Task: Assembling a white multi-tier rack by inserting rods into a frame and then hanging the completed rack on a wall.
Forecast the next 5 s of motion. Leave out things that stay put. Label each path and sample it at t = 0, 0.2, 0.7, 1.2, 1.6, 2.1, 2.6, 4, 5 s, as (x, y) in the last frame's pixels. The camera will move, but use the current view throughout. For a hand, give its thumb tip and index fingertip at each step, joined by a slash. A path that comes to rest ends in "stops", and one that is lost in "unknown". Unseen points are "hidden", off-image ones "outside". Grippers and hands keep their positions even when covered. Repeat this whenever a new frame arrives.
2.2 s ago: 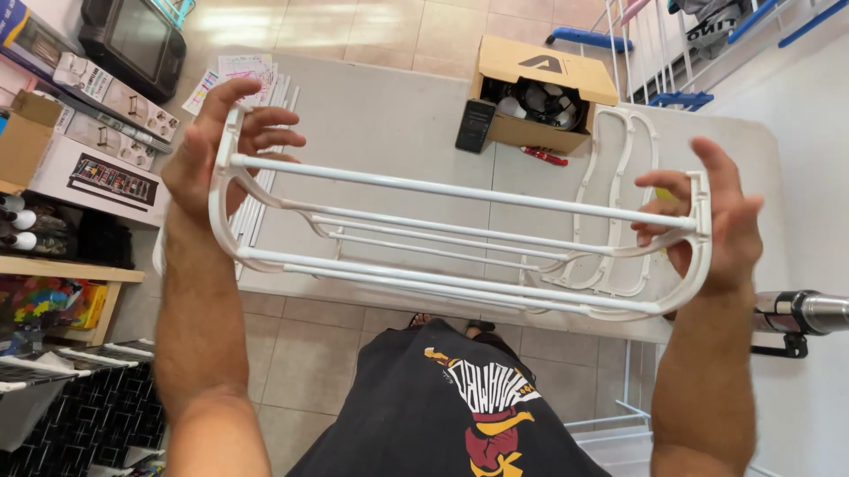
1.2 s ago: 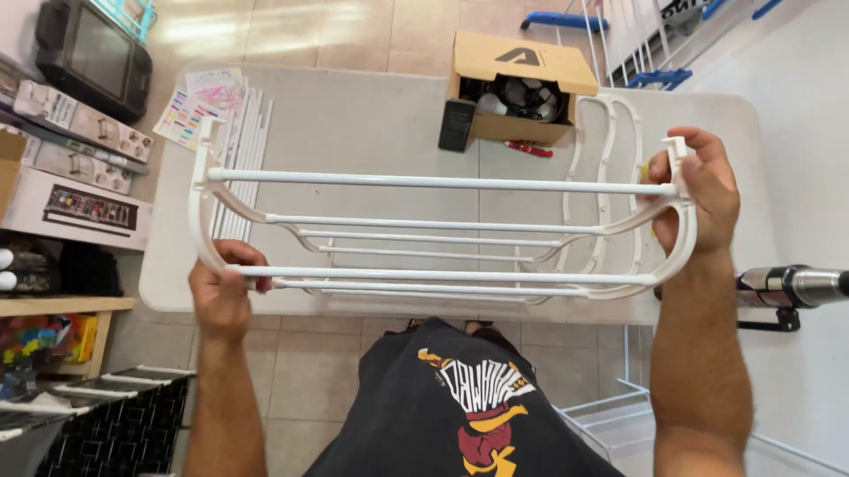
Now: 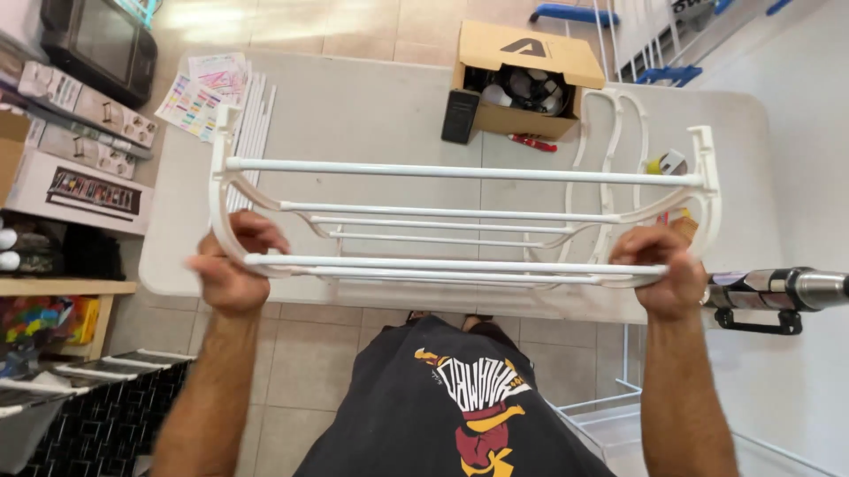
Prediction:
white multi-tier rack: (458, 232) (450, 234) (445, 235) (455, 306) (454, 293) (467, 239) (468, 244) (458, 245) (470, 214)
left hand: (192, 267)/(264, 228) (244, 245)/(233, 189) (183, 182)/(227, 180) (228, 267)/(282, 247) (238, 266)/(275, 233) (275, 214)/(298, 229) (251, 194)/(294, 218) (198, 293)/(263, 270) (250, 278)/(301, 291)
right hand: (682, 257)/(629, 250) (704, 235)/(676, 221) (743, 232)/(657, 187) (705, 296)/(651, 286) (722, 264)/(664, 274) (646, 217)/(629, 219) (682, 229)/(646, 227) (755, 284)/(690, 267) outside/(846, 203)

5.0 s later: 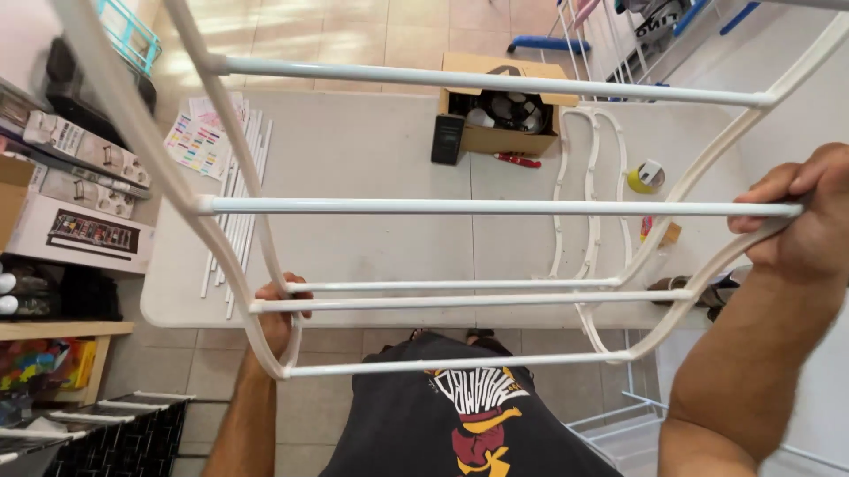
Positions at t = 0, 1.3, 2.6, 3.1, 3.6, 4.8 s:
white multi-tier rack: (464, 219) (470, 241) (469, 224) (483, 210) (482, 197) (464, 209)
left hand: (258, 293)/(306, 306) (240, 202)/(299, 205) (271, 288)/(316, 291) (298, 260)/(331, 266) (224, 291)/(264, 252) (272, 298)/(299, 298)
right hand: (842, 159)/(803, 186) (693, 215)/(658, 240) (659, 283)/(611, 283) (681, 258)/(647, 274) (680, 262)/(640, 278) (662, 281)/(635, 281)

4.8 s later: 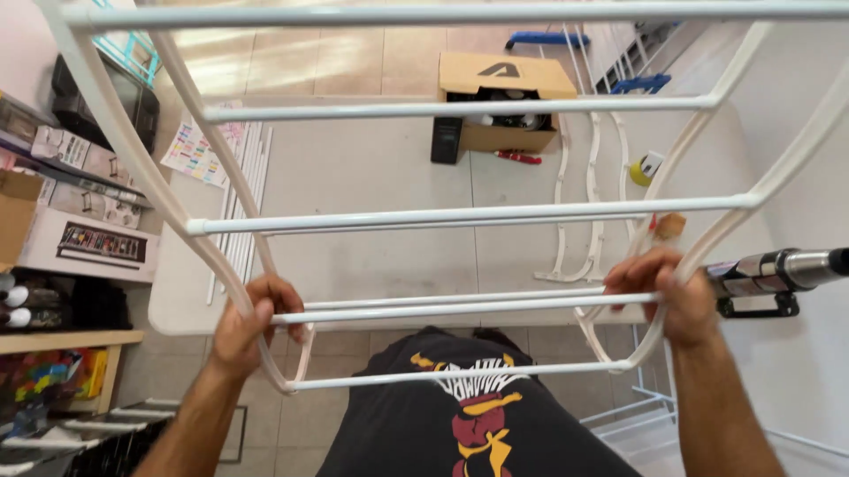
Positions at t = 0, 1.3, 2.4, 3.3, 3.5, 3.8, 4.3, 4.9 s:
white multi-tier rack: (458, 212) (465, 176) (383, 250) outside outside outside outside outside
left hand: (271, 306)/(298, 305) (261, 311)/(291, 289) (255, 417)/(287, 415) outside outside outside outside outside
right hand: (658, 278)/(632, 278) (680, 278)/(659, 240) (548, 221)/(555, 241) (186, 236)/(217, 260) (137, 193)/(159, 216) (98, 142)/(101, 158) (66, 104)/(68, 124) outside/(56, 8)

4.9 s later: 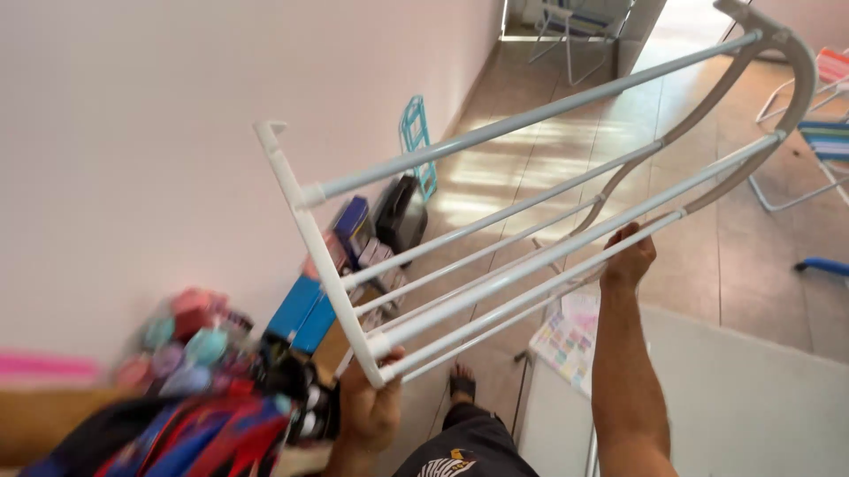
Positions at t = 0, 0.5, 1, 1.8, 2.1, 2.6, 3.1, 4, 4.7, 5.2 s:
white multi-tier rack: (511, 238) (509, 119) (546, 50) outside outside outside outside outside outside outside
left hand: (397, 370)/(402, 352) (426, 158)/(424, 148) (473, 16)/(470, 19) outside outside outside outside outside outside outside
right hand: (630, 223)/(630, 246) (607, 143)/(598, 158) (627, 108)/(621, 114) outside outside outside outside outside outside outside

